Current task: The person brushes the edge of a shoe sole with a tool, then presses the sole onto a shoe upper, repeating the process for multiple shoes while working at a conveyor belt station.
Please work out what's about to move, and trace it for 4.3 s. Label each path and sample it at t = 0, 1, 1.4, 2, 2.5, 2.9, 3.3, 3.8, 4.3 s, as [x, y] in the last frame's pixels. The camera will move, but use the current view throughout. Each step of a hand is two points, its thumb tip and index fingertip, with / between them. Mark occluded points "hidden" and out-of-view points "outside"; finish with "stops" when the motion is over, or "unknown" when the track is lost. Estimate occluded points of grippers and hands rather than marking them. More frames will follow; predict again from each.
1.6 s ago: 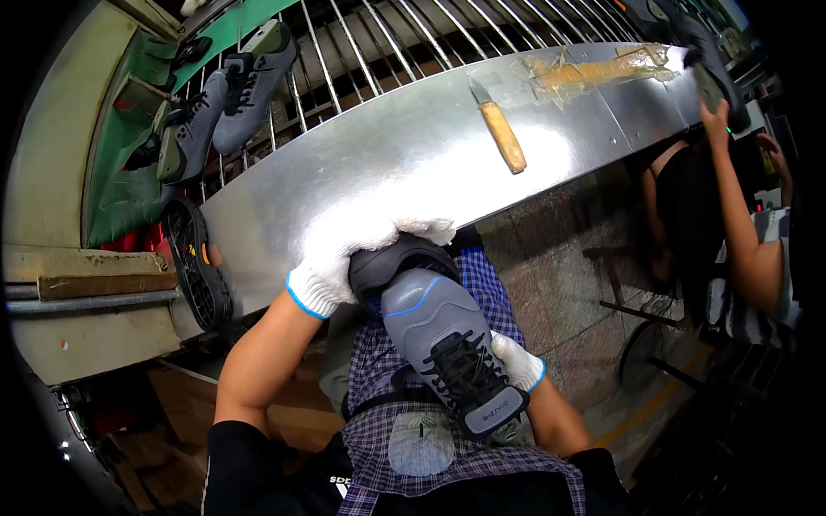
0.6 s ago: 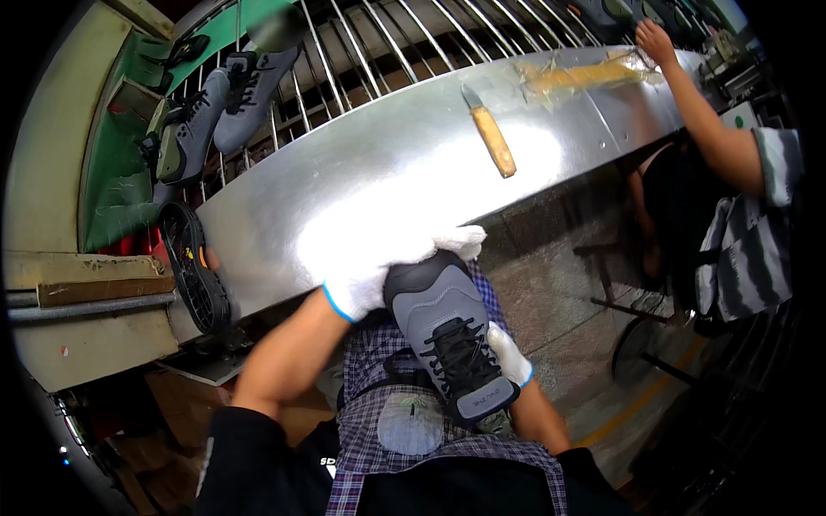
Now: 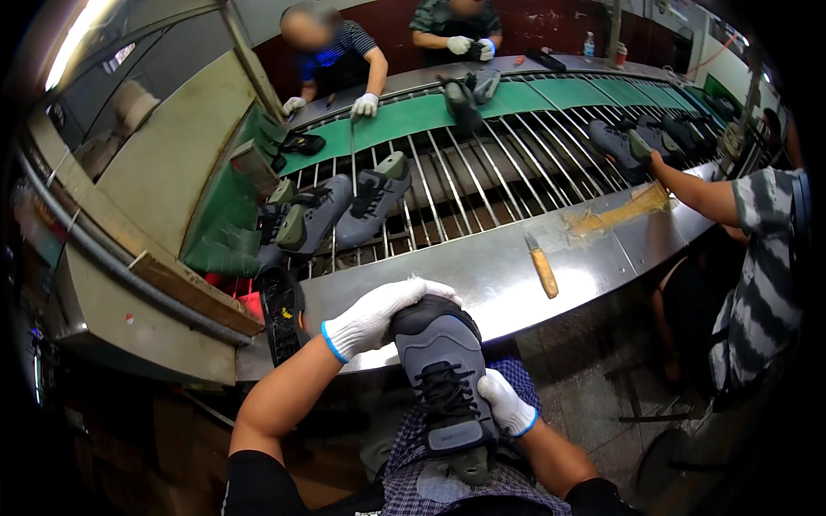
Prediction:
grey laced shoe upper: [444, 384] [428, 407] [436, 402] [428, 403] [429, 384] [423, 410] [418, 419] [409, 420] [427, 391]
black rubber sole: [432, 313] [450, 357] [472, 380] [448, 347] [450, 351] [464, 390] [447, 376] [435, 377] [427, 335]
wooden-handled knife: [542, 267] [542, 267] [540, 255] [457, 360] [385, 384] [479, 275] [469, 286] stops
left hand: [423, 285]/[452, 294] [425, 380]/[426, 319] [425, 380]/[437, 318] [424, 378]/[434, 334] [436, 367]/[436, 333] [430, 332]/[428, 327] [427, 343]/[425, 342] [410, 329]/[411, 339] [340, 302]/[388, 295]
right hand: [479, 380]/[445, 376] [461, 413]/[466, 396] [544, 271]/[545, 253] [458, 373]/[464, 377] [422, 409]/[442, 398] [468, 335]/[484, 297] [438, 378]/[443, 344] [436, 419]/[431, 375] [426, 376]/[438, 299]

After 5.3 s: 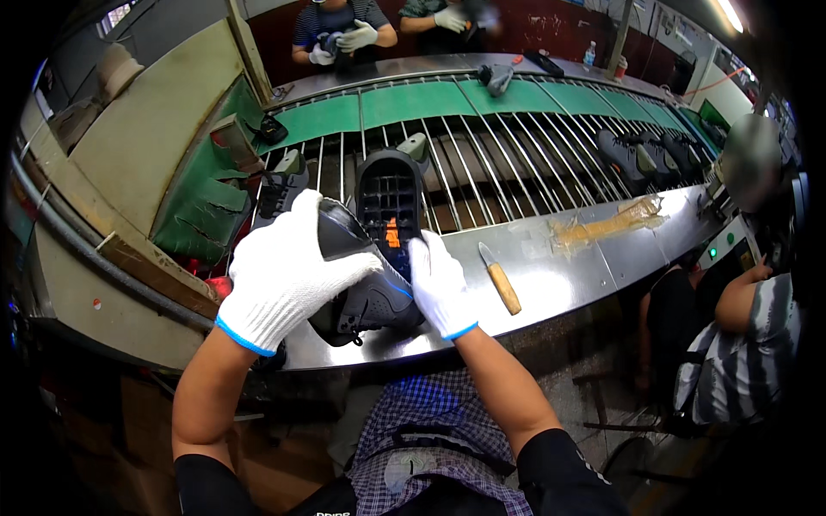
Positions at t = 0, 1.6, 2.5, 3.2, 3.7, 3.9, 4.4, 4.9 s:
grey laced shoe upper: [361, 284] [326, 328] [413, 282] [357, 341] [386, 317] [378, 328] [398, 315] [394, 298]
black rubber sole: [390, 219] [394, 283] [412, 259] [344, 308] [382, 288] [403, 281] [399, 279] [394, 268]
wooden-handled knife: [499, 280] [499, 280] [499, 280] [515, 245] [458, 293] [393, 298] [457, 285] [379, 336]
left hand: [365, 265]/[314, 208] [308, 368]/[278, 294] [412, 326]/[359, 277] [334, 373]/[289, 356] [361, 346]/[337, 279] [369, 339]/[349, 287] [385, 347]/[364, 283] [374, 327]/[353, 279]
right hand: [413, 245]/[421, 235] [468, 256]/[428, 228] [419, 250]/[400, 241] [517, 264]/[515, 251] [435, 311]/[463, 297] [366, 322]/[393, 308] [429, 299]/[459, 291] [364, 355]/[389, 342]

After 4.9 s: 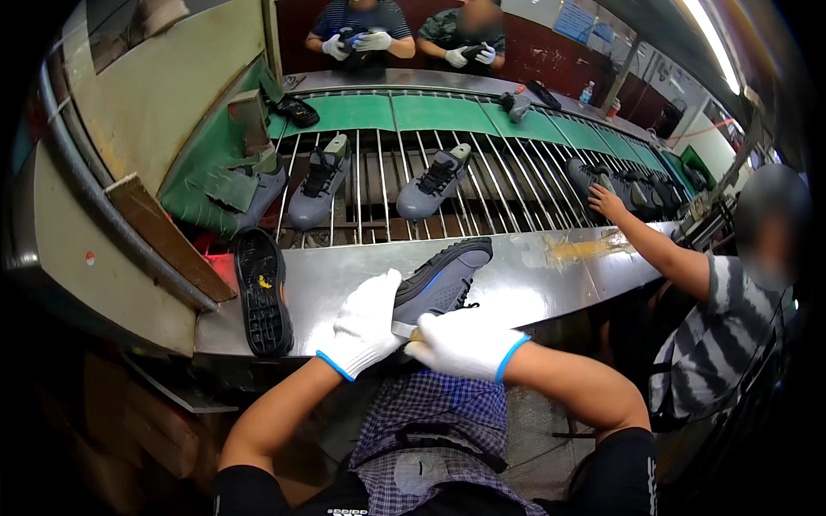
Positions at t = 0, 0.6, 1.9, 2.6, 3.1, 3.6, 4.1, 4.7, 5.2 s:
grey laced shoe upper: [436, 294] [431, 292] [418, 293] [392, 315] [406, 310] [386, 328] [378, 325] [492, 422] [516, 434]
black rubber sole: [439, 264] [439, 260] [449, 250] [408, 269] [416, 266] [362, 284] [373, 290] [476, 361] [488, 370]
wooden-handled knife: [413, 333] [440, 295] [509, 280] [409, 289] [465, 291] [437, 309] [517, 281] stops
left hand: [412, 323]/[395, 273] [428, 311]/[407, 273] [354, 309]/[365, 236] [402, 296]/[390, 269] [429, 306]/[414, 245] [423, 310]/[419, 262] [304, 263]/[298, 250] [483, 391]/[479, 368] [504, 364]/[487, 354]
right hand: [414, 348]/[437, 335] [438, 299]/[445, 319] [497, 290]/[506, 280] [405, 299]/[423, 299] [462, 299]/[473, 298] [433, 324]/[445, 320] [435, 290]/[435, 274] [513, 400]/[487, 400] [529, 432]/[503, 427]

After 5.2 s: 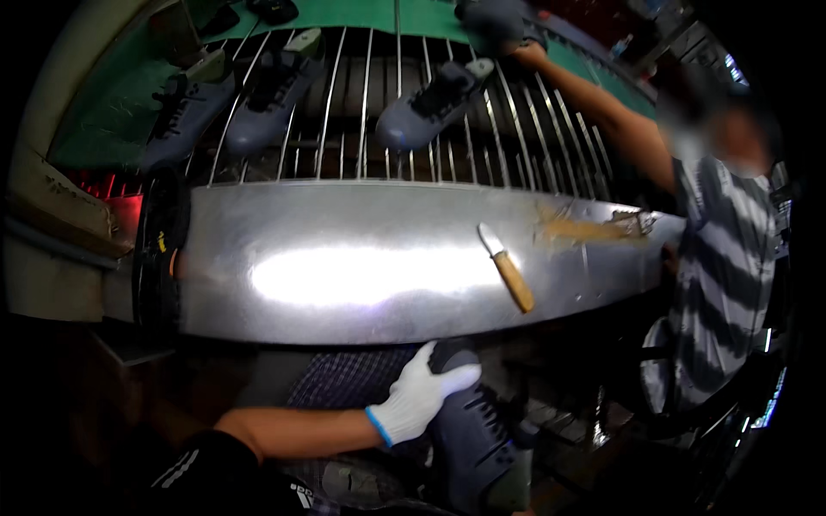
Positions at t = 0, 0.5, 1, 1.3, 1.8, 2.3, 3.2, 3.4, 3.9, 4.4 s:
grey laced shoe upper: [475, 432] [481, 402] [499, 388] [466, 414] [432, 412] [367, 351] [568, 108] stops
black rubber sole: [452, 351] [498, 323] [516, 323] [476, 353] [426, 352] [372, 259] [568, 130] stops
grey laced shoe upper: [430, 106] [430, 106] [430, 106] [430, 106] [430, 106] [430, 106] [430, 106] [430, 106] [446, 92] [396, 329]
left hand: [471, 371]/[452, 343] [490, 362]/[492, 347] [518, 343]/[516, 334] [455, 357]/[476, 364] [421, 354]/[444, 359] [324, 237]/[379, 263] [293, 254]/[299, 229] [377, 183]/[368, 139] [447, 128]/[406, 87] [270, 364]/[326, 248]
right hand: [490, 434]/[462, 420] [502, 410]/[477, 395] [521, 388]/[502, 368] [501, 413]/[476, 393] [460, 395]/[435, 382] [412, 365]/[367, 348] [386, 277]/[396, 261] [378, 268]/[389, 256] [381, 271]/[393, 262] [433, 273]/[345, 311]

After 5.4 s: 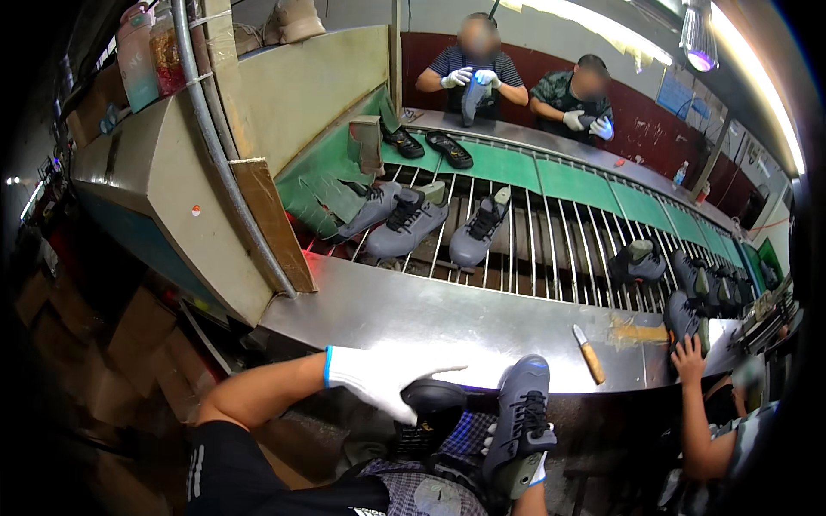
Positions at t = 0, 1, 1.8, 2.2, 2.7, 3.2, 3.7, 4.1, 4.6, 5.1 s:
grey laced shoe upper: [521, 423] [515, 412] [500, 482] [506, 475] [498, 479] [492, 481] [519, 471] [506, 473] [491, 426] [474, 448]
black rubber sole: [430, 413] [401, 427] [528, 411] [530, 402] [511, 406] [524, 417] [490, 433] [487, 430] [497, 359] [478, 395]
left hand: [414, 421]/[464, 356] [402, 389]/[412, 393] [542, 383]/[546, 398] [538, 373]/[540, 385] [518, 371]/[529, 380] [537, 399]/[545, 411] [538, 414]/[547, 422] [513, 408]/[530, 419] [518, 328]/[526, 352] [524, 369]/[537, 388]
right hand: [553, 425]/[497, 427] [543, 411]/[492, 412] [523, 485]/[484, 474] [528, 479]/[487, 471] [522, 483]/[481, 478] [511, 484]/[475, 478] [508, 483]/[476, 476] [507, 482]/[477, 473] [513, 424]/[480, 404] [491, 448]/[469, 437]

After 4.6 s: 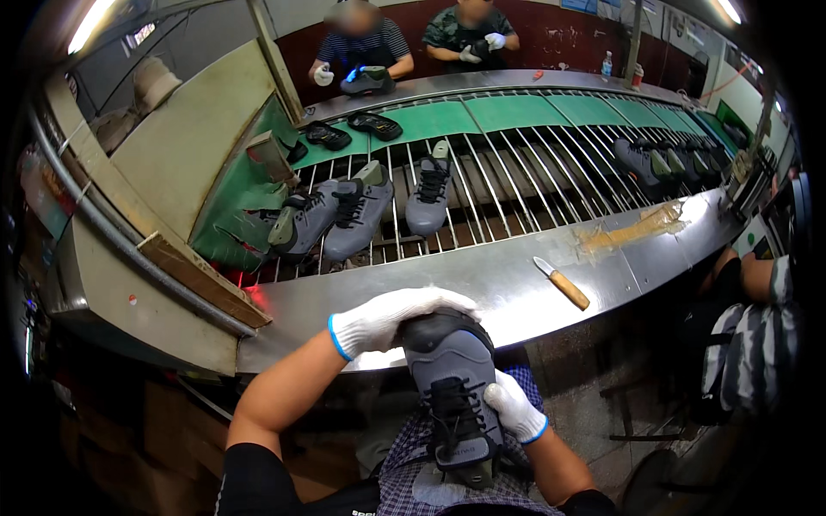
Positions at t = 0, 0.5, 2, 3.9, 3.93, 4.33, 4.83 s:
grey laced shoe upper: [456, 397] [459, 420] [434, 420] [383, 307] [379, 310] [367, 326] [375, 280]
black rubber sole: [441, 328] [446, 364] [450, 355] [418, 261] [414, 262] [411, 261] [392, 219]
left hand: [445, 293]/[471, 310] [471, 330]/[498, 341] [441, 324]/[443, 337] [377, 299]/[337, 232] [371, 305]/[330, 239] [354, 351]/[288, 296] [371, 259]/[330, 206]
right hand: [485, 385]/[456, 370] [484, 409]/[464, 403] [456, 404]/[456, 360] [434, 261]/[420, 264] [431, 261]/[417, 264] [430, 261]/[415, 265] [434, 293]/[428, 272]

